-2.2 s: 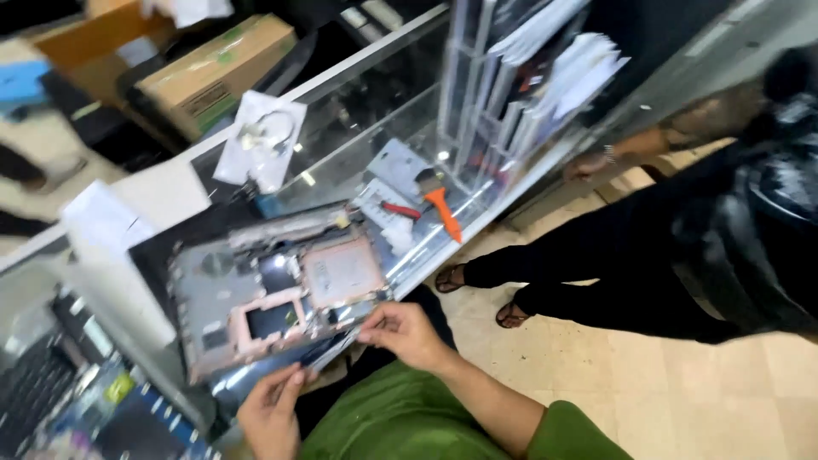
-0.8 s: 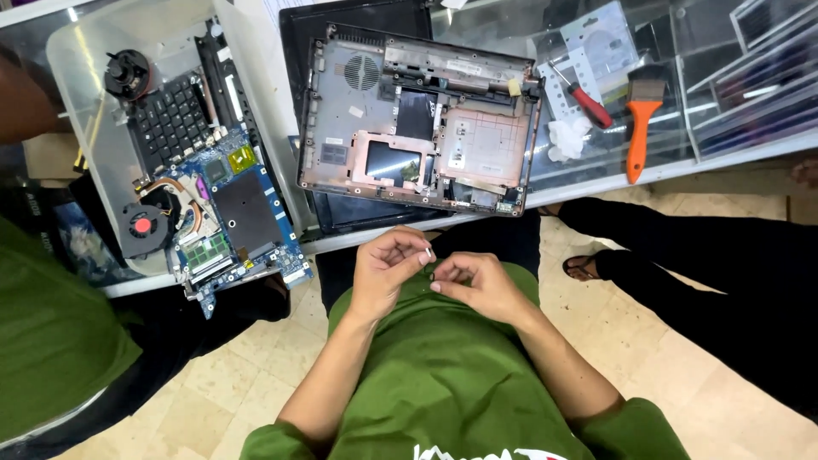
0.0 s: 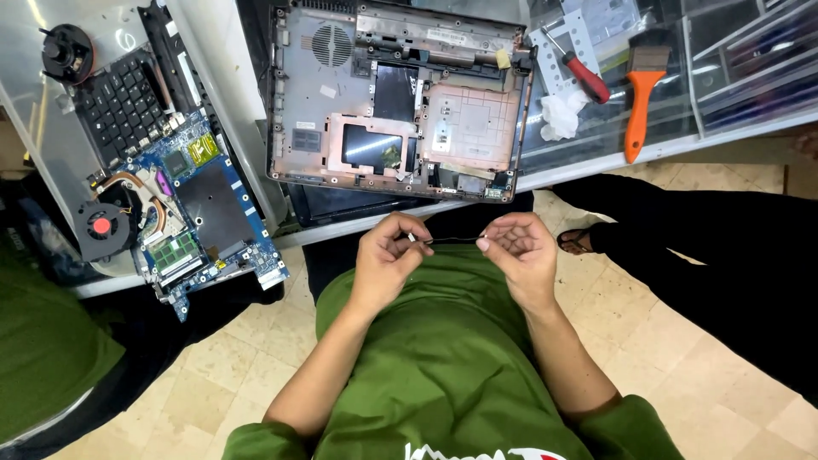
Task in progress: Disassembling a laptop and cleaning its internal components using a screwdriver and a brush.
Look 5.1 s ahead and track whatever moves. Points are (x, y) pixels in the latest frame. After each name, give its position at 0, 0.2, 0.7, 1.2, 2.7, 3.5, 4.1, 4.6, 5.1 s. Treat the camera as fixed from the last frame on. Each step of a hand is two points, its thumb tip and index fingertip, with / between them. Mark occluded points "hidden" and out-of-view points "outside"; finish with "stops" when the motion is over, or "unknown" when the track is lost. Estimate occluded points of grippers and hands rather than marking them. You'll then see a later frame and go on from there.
thin black cable with white connectors: (451, 240) (454, 240) (459, 240) (427, 233) hidden hidden hidden hidden hidden
left hand: (425, 245)/(426, 236) (437, 250)/(442, 224) (457, 243)/(461, 237) (432, 234)/(434, 229) (469, 201)/(470, 199) (469, 200)/(469, 200) (472, 196)/(472, 196) stops
right hand: (481, 241)/(497, 222) (475, 244)/(499, 226) (487, 233)/(503, 226) (514, 190)/(515, 174) (504, 203)/(514, 167) (502, 202)/(511, 167) stops

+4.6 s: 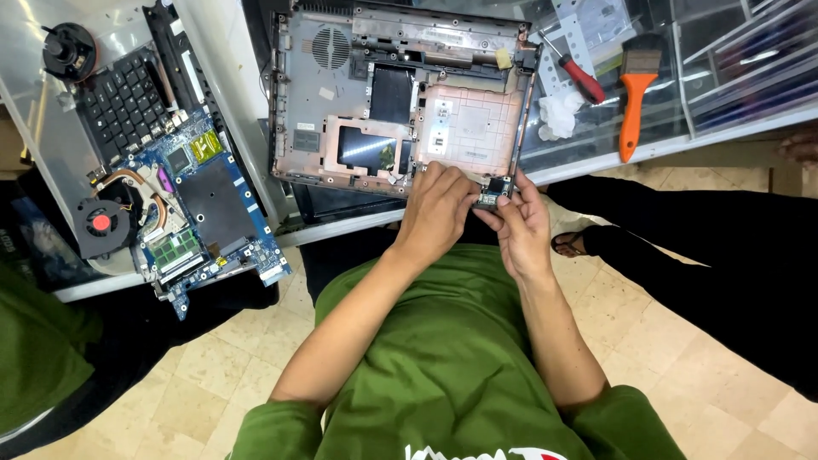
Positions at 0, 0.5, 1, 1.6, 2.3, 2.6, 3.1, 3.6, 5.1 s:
left hand: (477, 196)/(472, 198) (476, 194)/(475, 199) (470, 195)/(477, 193) (478, 188)/(475, 190) (483, 190)/(478, 192) (484, 191)/(479, 193) (481, 191)/(478, 194) (480, 244)/(482, 236) (481, 210)/(484, 200)

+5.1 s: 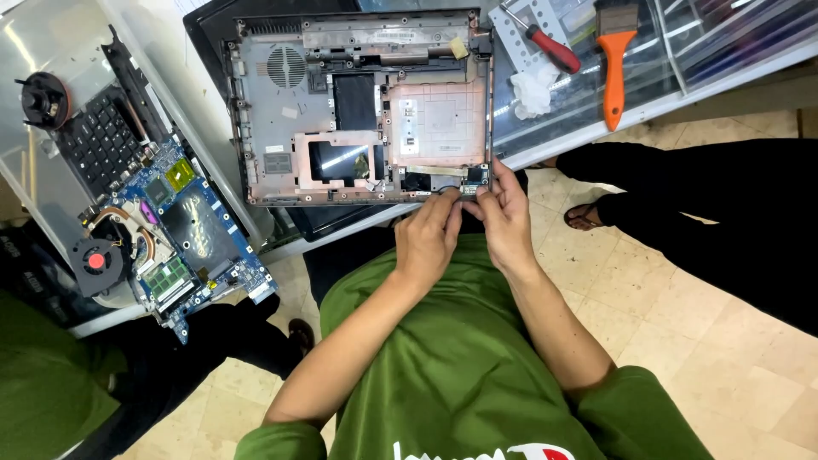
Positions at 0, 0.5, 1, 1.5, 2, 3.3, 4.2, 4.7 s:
left hand: (458, 204)/(460, 193) (456, 202)/(459, 192) (453, 207)/(456, 195) (452, 210)/(456, 195) (459, 215)/(455, 194) (485, 244)/(461, 199) (430, 221)/(428, 218) (351, 234)/(345, 225)
right hand: (481, 190)/(487, 153) (482, 190)/(489, 153) (482, 192)/(490, 155) (484, 192)/(492, 155) (483, 193)/(492, 155) (478, 189)/(491, 150) (484, 186)/(490, 151) (492, 175)/(496, 149)

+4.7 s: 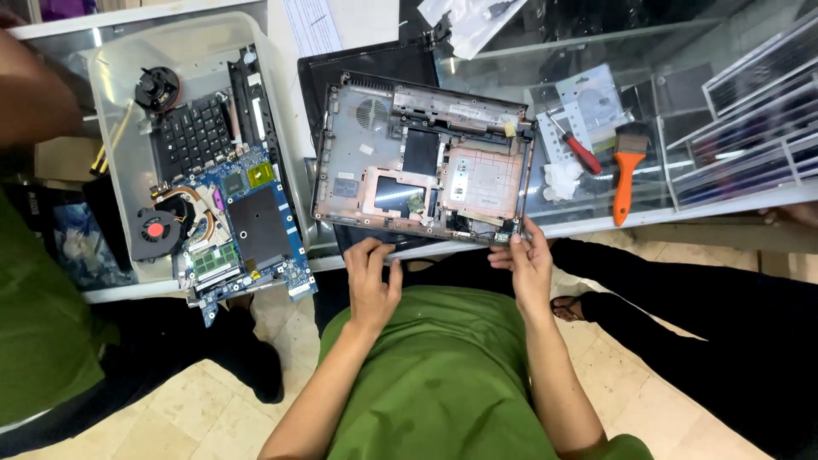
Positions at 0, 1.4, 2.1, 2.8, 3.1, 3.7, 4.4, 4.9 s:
laptop bottom case: (424, 160) (424, 160) (424, 160) (424, 160) (424, 160) (424, 174) (414, 178) (418, 180)
orange-handled brush: (626, 171) (626, 171) (626, 171) (625, 172) (623, 173) (628, 182) (567, 208) (549, 202)
left hand: (394, 257)/(393, 248) (395, 264)/(394, 247) (391, 266)/(389, 252) (401, 237)/(416, 212) (401, 234)/(410, 213) (402, 225)/(410, 219) (394, 231)/(405, 225) (399, 241)/(409, 226)
right hand: (519, 237)/(524, 217) (526, 242)/(519, 225) (522, 244)/(519, 225) (613, 201)/(633, 200) (610, 203)/(631, 202) (616, 212)/(629, 211) (576, 235)/(585, 224) (554, 228)/(563, 214)

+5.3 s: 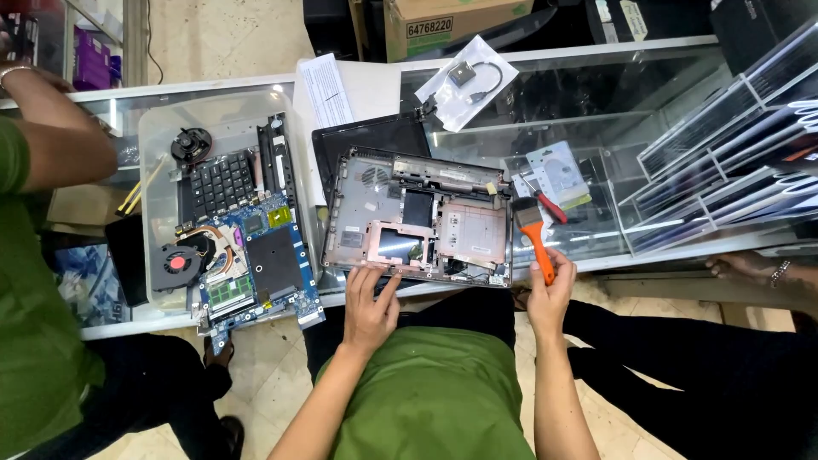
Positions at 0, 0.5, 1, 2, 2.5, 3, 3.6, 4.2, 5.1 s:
orange-handled brush: (534, 236) (575, 232) (582, 227) stops
blue brochure: hidden hidden hidden outside outside (445, 239) (436, 236) (418, 224) (454, 217)
left hand: (391, 291)/(398, 276) (395, 294)/(401, 278) (386, 301)/(383, 283) (382, 304)/(380, 288) (416, 316)/(415, 300) (388, 260)/(386, 244) (388, 265)/(375, 240) (420, 258)/(388, 224) (442, 275)/(439, 256)
right hand: (535, 263)/(548, 251) (568, 257)/(582, 249) (572, 252)/(591, 244) outside outside (499, 269)/(508, 257) (481, 277)/(514, 243) (473, 280)/(479, 266) (431, 298)/(470, 228)

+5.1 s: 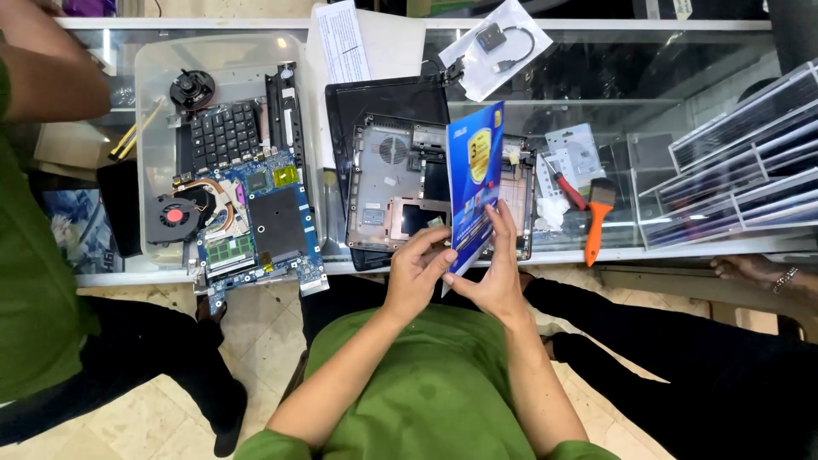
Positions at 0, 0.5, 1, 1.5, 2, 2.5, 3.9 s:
blue brochure: (474, 192) (487, 221) (457, 238) (437, 213) (445, 209) (441, 194) (440, 181)
left hand: (455, 252)/(454, 231) (454, 260)/(442, 220) (433, 285)/(408, 218) (438, 237)/(374, 197) (387, 238)/(374, 214) (397, 233)/(377, 207) (400, 220)/(398, 209)
right hand: (441, 275)/(489, 205) (527, 290)/(535, 219) (533, 303)/(499, 244) (492, 258)/(494, 237) (482, 229)/(526, 204) (484, 214)/(505, 187) (462, 233)/(465, 225)

